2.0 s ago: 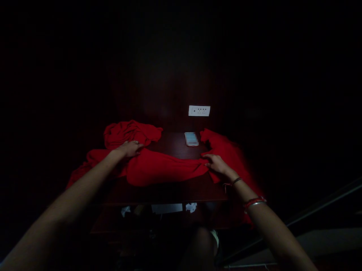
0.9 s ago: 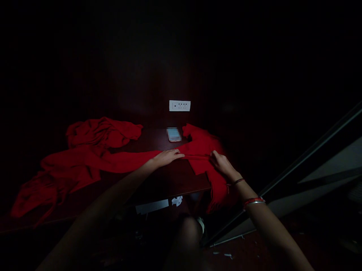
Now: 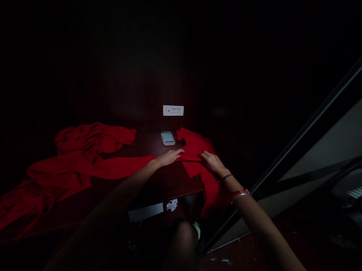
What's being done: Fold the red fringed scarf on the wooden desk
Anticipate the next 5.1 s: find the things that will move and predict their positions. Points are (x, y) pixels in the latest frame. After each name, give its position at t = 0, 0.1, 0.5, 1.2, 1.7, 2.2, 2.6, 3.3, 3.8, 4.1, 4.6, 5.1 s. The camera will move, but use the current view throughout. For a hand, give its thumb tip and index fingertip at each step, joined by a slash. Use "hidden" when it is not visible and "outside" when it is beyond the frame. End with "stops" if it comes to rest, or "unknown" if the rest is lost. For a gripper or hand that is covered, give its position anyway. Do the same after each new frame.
red fringed scarf: (144, 163) (144, 163) (149, 164) (149, 164) (149, 164) (149, 164) (159, 162) (151, 161) (154, 171) (156, 173) (158, 173) (161, 165)
left hand: (181, 157)/(184, 153) (182, 159)/(186, 152) (186, 165)/(192, 163) (190, 165)/(193, 164) (188, 166)/(191, 166) (178, 166)/(181, 164) (153, 165)/(158, 161) (73, 146)/(74, 141) (130, 177)/(136, 172) (152, 168)/(157, 161) (151, 184)/(156, 180) (153, 175)/(166, 174)
right hand: (202, 160)/(198, 157) (202, 158)/(198, 156) (204, 165)/(201, 165) (202, 165)/(200, 165) (203, 167)/(201, 168) (206, 167)/(202, 168) (207, 166)/(204, 167) (207, 166)/(204, 166) (200, 169)/(193, 164) (181, 168)/(179, 163) (184, 178)/(180, 177) (185, 168)/(182, 165)

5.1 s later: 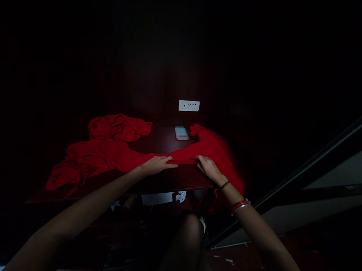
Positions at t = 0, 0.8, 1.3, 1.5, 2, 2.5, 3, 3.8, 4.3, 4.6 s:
red fringed scarf: (174, 157) (177, 158) (169, 161) (170, 163) (168, 162) (169, 161) stops
left hand: (166, 166)/(178, 166) (172, 166)/(174, 167) (151, 168)/(154, 165) (156, 170)/(160, 167) (155, 168)/(158, 167) (159, 172)/(163, 166) (161, 148)/(162, 149) (168, 145)/(165, 147) (158, 146)/(157, 145) (151, 161)/(155, 156)
right hand: (197, 163)/(194, 160) (207, 165)/(206, 166) (208, 166)/(205, 165) (185, 176)/(181, 167) (179, 170)/(175, 164) (182, 167)/(178, 165) (181, 169)/(179, 171) stops

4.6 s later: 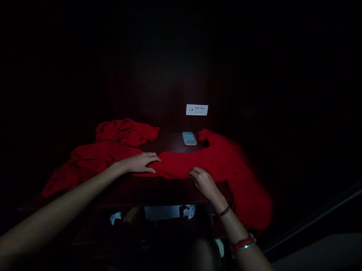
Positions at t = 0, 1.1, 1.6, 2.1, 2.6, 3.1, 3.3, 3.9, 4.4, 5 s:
red fringed scarf: (176, 165) (176, 166) (174, 164) (170, 159) (167, 160) (168, 160) (168, 158) (168, 159) (169, 159) (172, 158)
left hand: (156, 167)/(160, 161) (156, 175)/(157, 176) (141, 161)/(143, 158) (141, 160)/(144, 160) (154, 171)/(156, 168) (151, 169)/(148, 169) (137, 165)/(137, 165) (134, 157)/(136, 158) (139, 159)/(139, 160) (161, 162)/(160, 162)
right hand: (192, 175)/(188, 177) (193, 178)/(190, 180) (198, 171)/(196, 170) (170, 172)/(162, 168) (170, 166)/(169, 168) (171, 162)/(171, 164) (173, 160)/(173, 162) (180, 155)/(178, 157) stops

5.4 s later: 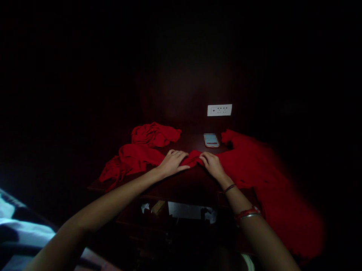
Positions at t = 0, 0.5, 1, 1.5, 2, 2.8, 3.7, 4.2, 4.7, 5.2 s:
red fringed scarf: (193, 158) (195, 157) (192, 155) (196, 155) (197, 154) (194, 129) (194, 136) (192, 138) (191, 136) (190, 132)
left hand: (189, 165)/(189, 157) (190, 154)/(192, 155) (180, 152)/(182, 151) (177, 157)/(182, 158) (187, 147)/(187, 149) (177, 116)/(177, 119) (173, 129)/(174, 130) (167, 116)/(168, 117) (167, 123)/(168, 125) (164, 122)/(168, 121)
right hand: (201, 156)/(199, 159) (200, 158)/(198, 158) (204, 145)/(202, 147) (216, 143)/(213, 145) (218, 144)/(217, 145) (217, 120)/(213, 121) (220, 126)/(216, 128) (212, 129)/(209, 129) (214, 130)/(212, 129) (212, 126)/(210, 126)

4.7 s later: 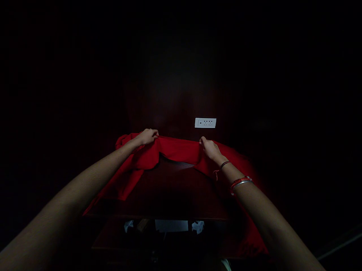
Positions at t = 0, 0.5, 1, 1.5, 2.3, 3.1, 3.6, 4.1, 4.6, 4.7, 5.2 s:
red fringed scarf: (180, 150) (179, 146) (178, 140) (178, 179) (192, 179) (183, 179) (183, 179) (183, 179) (181, 178) stops
left hand: (157, 137)/(158, 138) (154, 135)/(158, 134) (157, 122)/(159, 123) (141, 192)/(140, 188) (185, 181)/(185, 172) (211, 177)/(205, 167) (215, 189)/(207, 173) (217, 184)/(209, 169) (208, 173)/(203, 164) (206, 174)/(199, 165) (206, 172)/(199, 162)
right hand: (202, 144)/(200, 143) (200, 141)/(198, 140) (200, 135)/(199, 134) (186, 187)/(185, 184) (215, 177)/(217, 168) (254, 170)/(252, 169) (248, 159)/(248, 156) (242, 163)/(242, 156) (227, 165)/(224, 160) (220, 165)/(219, 163) (223, 160)/(223, 160)

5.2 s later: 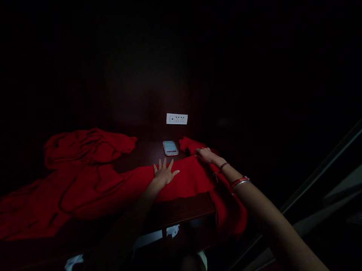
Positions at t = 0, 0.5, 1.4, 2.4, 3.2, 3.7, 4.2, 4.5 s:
red fringed scarf: (150, 179) (160, 185) (157, 177) (157, 181) (159, 187) (148, 187) (148, 184) (149, 184)
left hand: (179, 170)/(171, 160) (174, 171)/(165, 162) (193, 191)/(197, 186) (198, 183)/(206, 176) (162, 178)/(163, 165) (142, 177)/(146, 169) (141, 166)/(140, 166) (139, 171)/(139, 169)
right hand: (196, 155)/(195, 155) (205, 162)/(207, 155) (224, 184)/(220, 180) (229, 171)/(225, 170) (188, 161)/(191, 153) (154, 169)/(157, 163) (159, 166)/(160, 166) (157, 164)/(157, 162)

